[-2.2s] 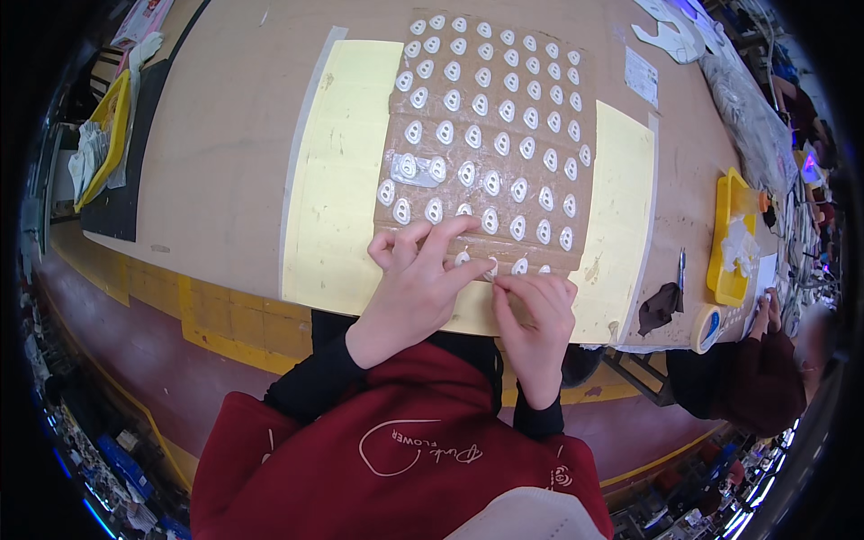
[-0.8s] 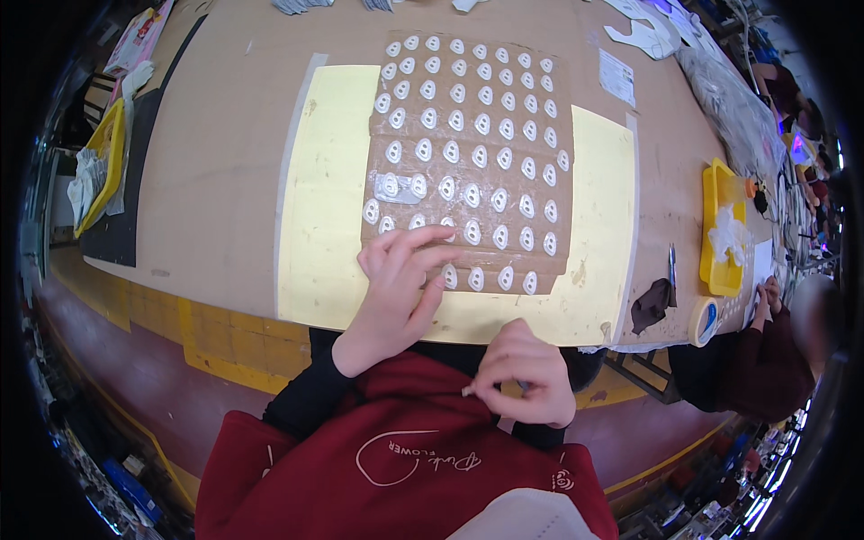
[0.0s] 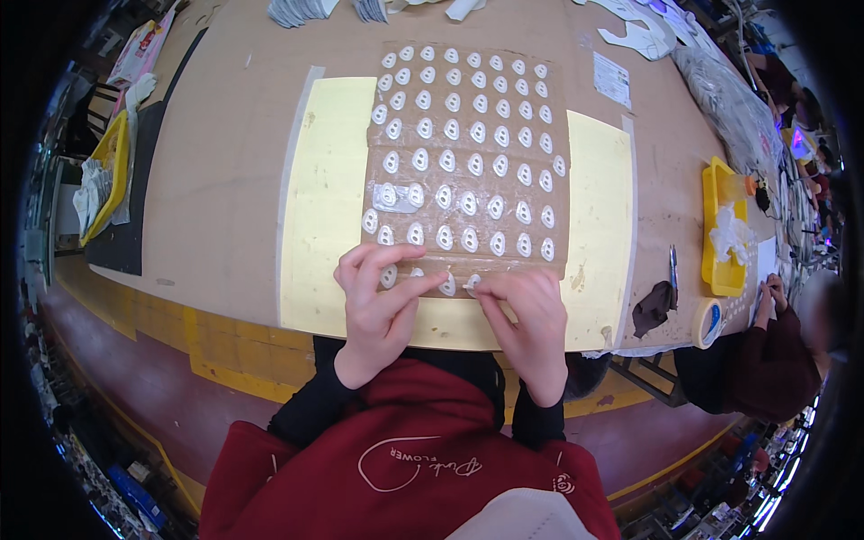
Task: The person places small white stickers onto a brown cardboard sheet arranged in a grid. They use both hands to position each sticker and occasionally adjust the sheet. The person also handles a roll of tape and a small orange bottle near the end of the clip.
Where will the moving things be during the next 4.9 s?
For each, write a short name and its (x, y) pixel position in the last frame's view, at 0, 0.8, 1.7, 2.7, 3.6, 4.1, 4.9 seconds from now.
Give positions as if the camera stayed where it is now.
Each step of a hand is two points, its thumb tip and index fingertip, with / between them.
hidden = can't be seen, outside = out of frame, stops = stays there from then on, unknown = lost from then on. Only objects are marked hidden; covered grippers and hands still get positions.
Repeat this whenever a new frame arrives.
small pale rubbery lump: (471, 288) (582, 283) (508, 299) (506, 308) (557, 299) (532, 295) (524, 301)
left hand: (408, 293)/(442, 276) (311, 264)/(300, 232) (457, 291)/(501, 283) (467, 298)/(500, 287) (349, 258)/(330, 202) (330, 252)/(363, 211) (332, 241)/(329, 198)
right hand: (483, 299)/(485, 290) (584, 291)/(588, 283) (512, 305)/(517, 296) (512, 317)/(515, 309) (560, 304)/(565, 298) (541, 306)/(544, 301) (531, 311)/(534, 306)

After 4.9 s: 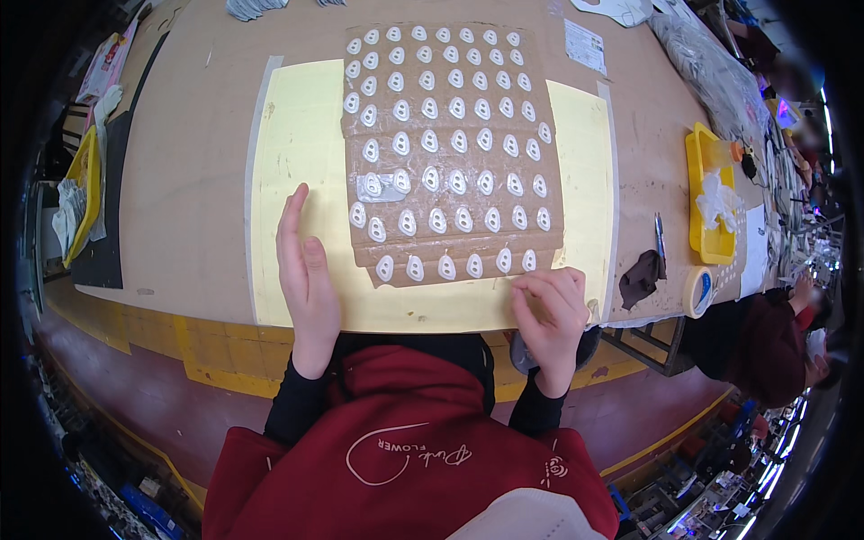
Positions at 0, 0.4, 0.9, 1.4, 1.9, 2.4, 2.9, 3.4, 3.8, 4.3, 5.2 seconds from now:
brown cardboard sheet with white stickers: (450, 144) (450, 144) (450, 144) (457, 146) (481, 150) stops
small pale rubbery lump: (510, 279) (520, 277) (528, 256) (580, 297) (532, 294) (504, 299) (497, 295) (495, 297) (495, 301) (490, 296) (492, 293)
left hand: (307, 235)/(301, 189) (305, 234)/(306, 191) (313, 231)/(299, 188) (347, 249)/(284, 203) (360, 237)/(350, 195) (397, 265)/(373, 202) (423, 285)/(425, 233) (457, 299)/(488, 291) (459, 297)/(485, 287) (464, 296)/(486, 288) (439, 274)/(447, 242)
right hand: (518, 289)/(521, 284) (525, 286)/(530, 281) (533, 266)/(538, 257) (581, 301)/(584, 291) (534, 302)/(540, 296) (513, 308)/(515, 300) (504, 302)/(506, 295) (501, 307)/(503, 298) (502, 310)/(504, 304) (495, 308)/(499, 302) (499, 299)/(502, 292)

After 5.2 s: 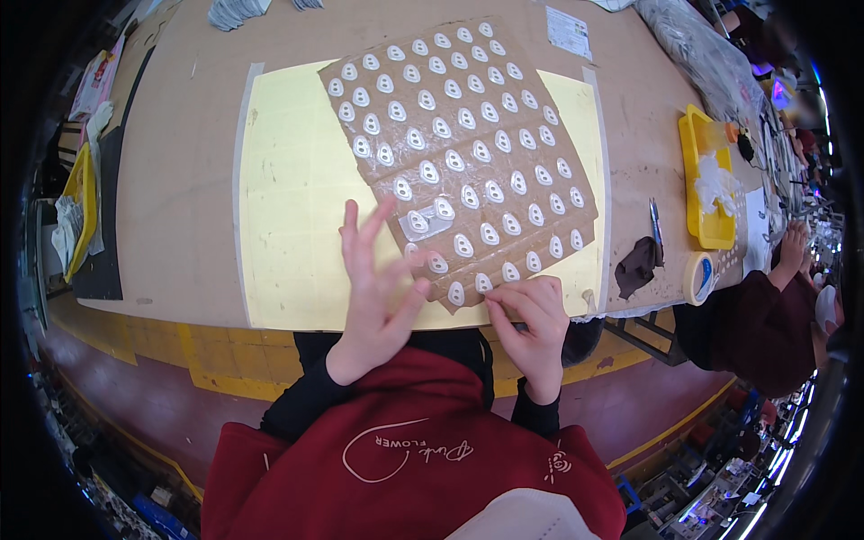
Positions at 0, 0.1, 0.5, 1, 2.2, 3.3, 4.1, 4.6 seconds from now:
small pale rubbery lump: (483, 296) (484, 295) (484, 297) (480, 303) (589, 289) (593, 243) (605, 273) (603, 232)
left hand: (428, 280)/(434, 247) (457, 299)/(470, 275) (471, 306)/(479, 287) (471, 309)/(475, 286) (334, 260)/(316, 206) (555, 409)/(577, 377) (568, 403)/(588, 385) (360, 164)/(365, 136)
right hand: (491, 301)/(493, 294) (491, 302)/(492, 295) (488, 309)/(490, 302) (485, 313)/(489, 309) (584, 295)/(588, 289) (599, 243)/(599, 237) (609, 278)/(611, 271) (607, 238)/(606, 230)

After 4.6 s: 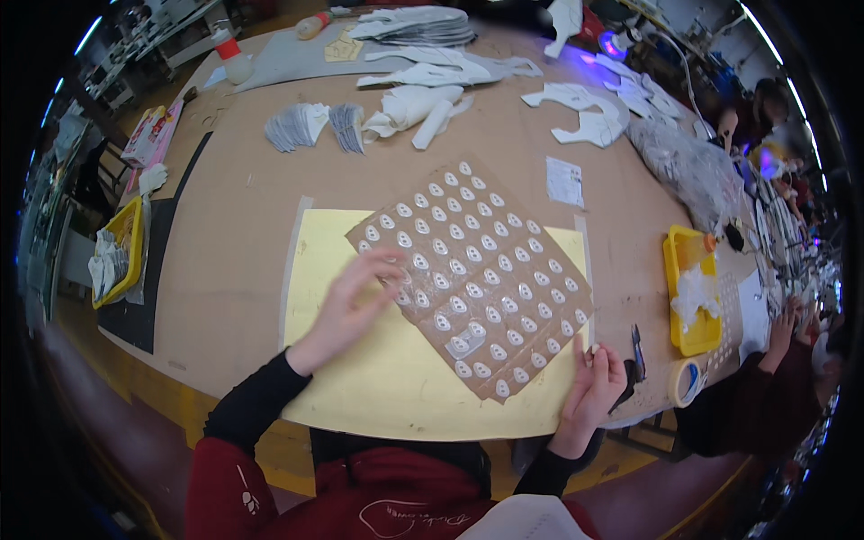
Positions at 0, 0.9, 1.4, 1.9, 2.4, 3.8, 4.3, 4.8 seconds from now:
small pale rubbery lump: (595, 348) (587, 379) (558, 386) (536, 385) (561, 383) (452, 434) (450, 436) (509, 370)
left hand: (397, 296)/(402, 273) (315, 302)/(309, 270) (462, 418)/(477, 399) (470, 420)/(488, 389) (474, 423)/(496, 389) (446, 434)/(449, 421) (448, 431)/(461, 404) (473, 402)/(481, 367)
right hand: (599, 353)/(598, 346) (587, 384)/(589, 373) (559, 390)/(561, 383) (537, 389)/(545, 382) (559, 388)/(564, 385) (449, 439)/(457, 429) (452, 438)/(454, 430) (508, 378)/(514, 361)

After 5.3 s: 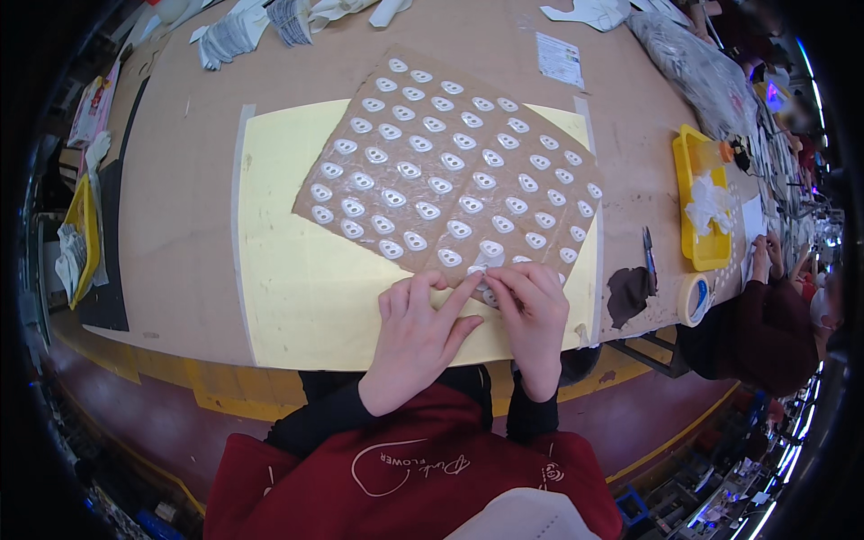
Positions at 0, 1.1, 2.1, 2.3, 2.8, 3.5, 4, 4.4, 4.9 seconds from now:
small pale rubbery lump: (483, 274) (498, 271) (489, 273) (499, 271) (517, 265) (617, 286) (659, 316) (623, 295) (619, 297)
right hand: (495, 282)/(495, 271) (502, 281)/(506, 272) (493, 282)/(497, 276) (504, 279)/(508, 271) (520, 275)/(525, 267) (613, 290)/(622, 287) (651, 317)/(659, 316) (620, 300)/(630, 296) (615, 298)/(625, 297)

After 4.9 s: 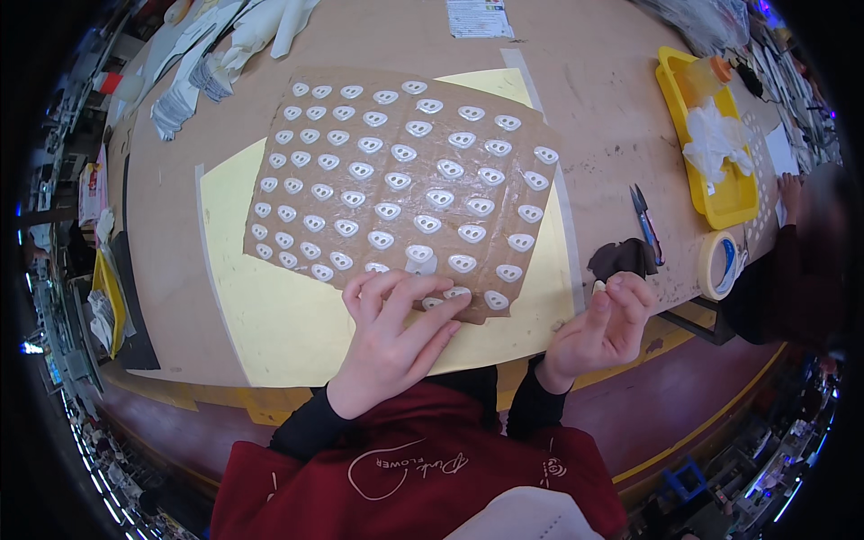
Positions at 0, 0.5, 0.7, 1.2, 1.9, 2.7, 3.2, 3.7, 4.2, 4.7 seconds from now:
small pale rubbery lump: (598, 286) (536, 242) (495, 229) (490, 227) (557, 234) (480, 228) (557, 224) (569, 229) (574, 236) (577, 234)
left hand: (447, 325)/(461, 299) (436, 290)/(455, 253) (428, 277)/(461, 239) (438, 279)/(467, 239) (444, 292)/(480, 274) (434, 282)/(459, 266) (431, 284)/(460, 261) (337, 290)/(328, 273) (217, 274)/(197, 256) (210, 265)/(214, 269)
right hand: (592, 287)/(606, 285) (543, 254)/(549, 241) (508, 239)/(509, 226) (504, 235)/(507, 224) (557, 244)/(567, 232) (490, 235)/(494, 225) (558, 233)/(567, 224) (567, 235)/(577, 227) (569, 241)/(580, 232) (575, 240)/(583, 233)

